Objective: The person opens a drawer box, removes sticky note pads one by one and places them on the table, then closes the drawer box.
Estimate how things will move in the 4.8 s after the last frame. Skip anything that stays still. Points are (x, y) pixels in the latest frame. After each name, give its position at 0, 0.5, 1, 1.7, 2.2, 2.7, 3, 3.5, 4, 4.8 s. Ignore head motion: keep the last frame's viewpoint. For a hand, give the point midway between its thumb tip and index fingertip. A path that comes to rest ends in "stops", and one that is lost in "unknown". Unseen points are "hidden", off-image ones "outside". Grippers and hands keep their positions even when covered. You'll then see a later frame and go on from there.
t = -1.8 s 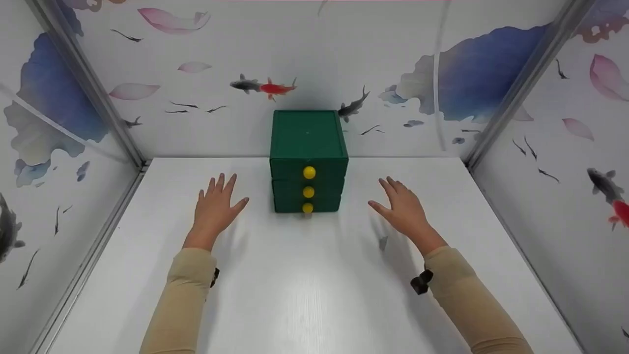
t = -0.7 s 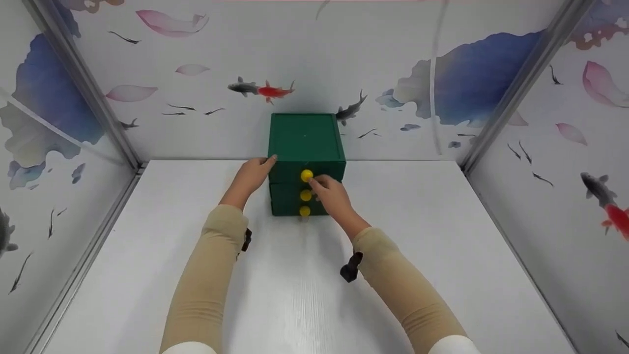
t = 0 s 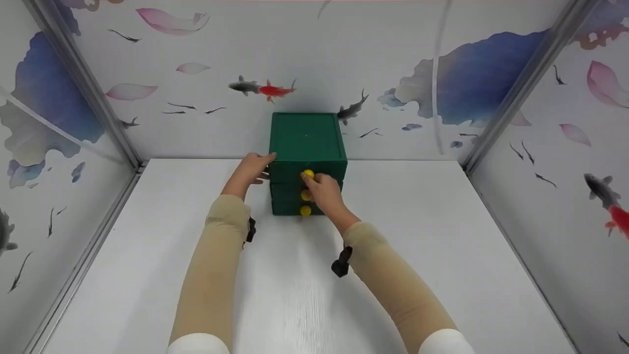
green drawer with yellow knob: (308, 172) (307, 177) (308, 184) (308, 189) (309, 193) (308, 194) stops
right hand: (309, 181) (310, 191) (310, 202) (308, 212) (309, 219) (310, 224) (309, 227) (311, 232) (315, 239) (322, 188)

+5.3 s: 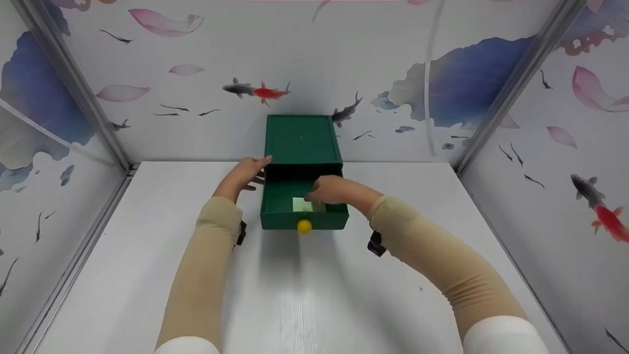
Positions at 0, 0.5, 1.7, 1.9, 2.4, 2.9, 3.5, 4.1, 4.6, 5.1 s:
light green sticky note pad: (308, 206) (307, 205) (323, 184) (340, 175) (376, 176) (366, 204) (364, 218) stops
right hand: (314, 199) (318, 203) (333, 175) (350, 166) (383, 168) (378, 195) (376, 210) (379, 213) (377, 211) (372, 210)

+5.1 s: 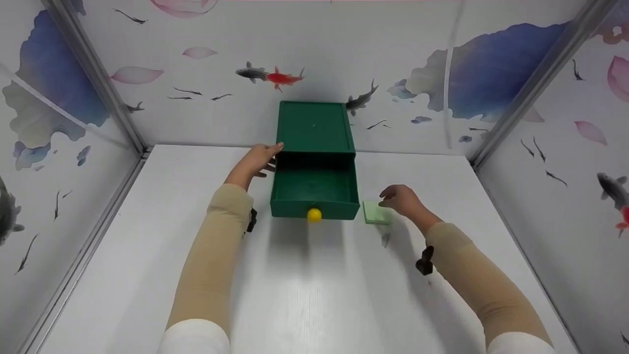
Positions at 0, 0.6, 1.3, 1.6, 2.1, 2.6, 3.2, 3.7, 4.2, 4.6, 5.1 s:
green drawer with yellow knob: (314, 190) (314, 190) (314, 190) (314, 189) (314, 187) (314, 183) (314, 177) (314, 172) (314, 166) stops
right hand: (384, 202) (369, 216) (355, 220) (355, 220) (355, 214) (354, 206) (353, 195) (352, 186) (353, 178) (352, 175) (349, 173)

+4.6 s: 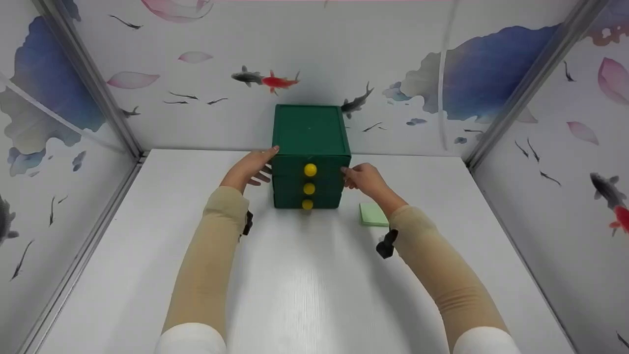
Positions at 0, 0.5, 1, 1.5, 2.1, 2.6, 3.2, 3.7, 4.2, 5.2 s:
green drawer with yellow knob: (309, 186) (309, 186) (309, 186) (309, 186) (309, 186) (309, 186) (309, 189) (308, 193) (309, 197) (309, 207)
right hand: (348, 177) (346, 175) (332, 183) (320, 193) (315, 193) (316, 194) (314, 198) (314, 206) (315, 214) (315, 234)

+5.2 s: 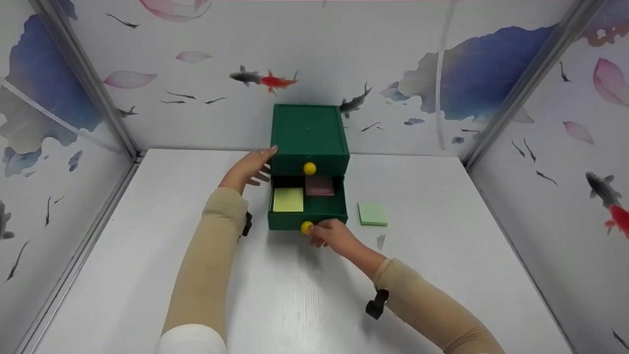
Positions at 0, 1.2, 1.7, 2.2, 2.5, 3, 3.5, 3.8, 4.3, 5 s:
yellow sticky note pad: (288, 200) (288, 200) (288, 200) (288, 200) (288, 200) (288, 200) (288, 200) (288, 200) (288, 200) (286, 216)
right hand: (313, 233) (313, 252) (314, 256) (315, 257) (317, 259) (321, 263) (319, 235) (319, 216) (309, 207) (303, 208)

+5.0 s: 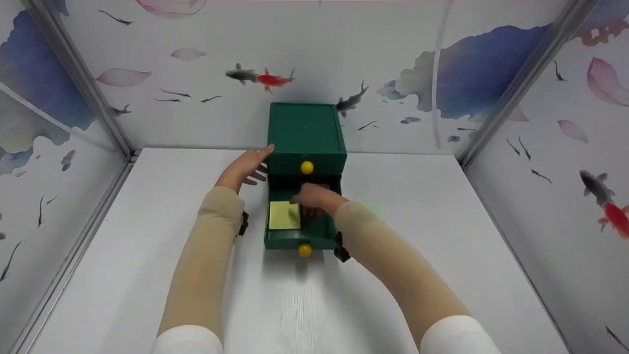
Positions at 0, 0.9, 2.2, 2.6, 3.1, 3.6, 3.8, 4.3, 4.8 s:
yellow sticky note pad: (285, 215) (284, 224) (284, 228) (284, 228) (284, 227) (291, 224) (296, 222) (309, 215) (333, 208)
right hand: (300, 207) (301, 212) (298, 217) (300, 215) (301, 219) (305, 213) (311, 210) (324, 202) (345, 196)

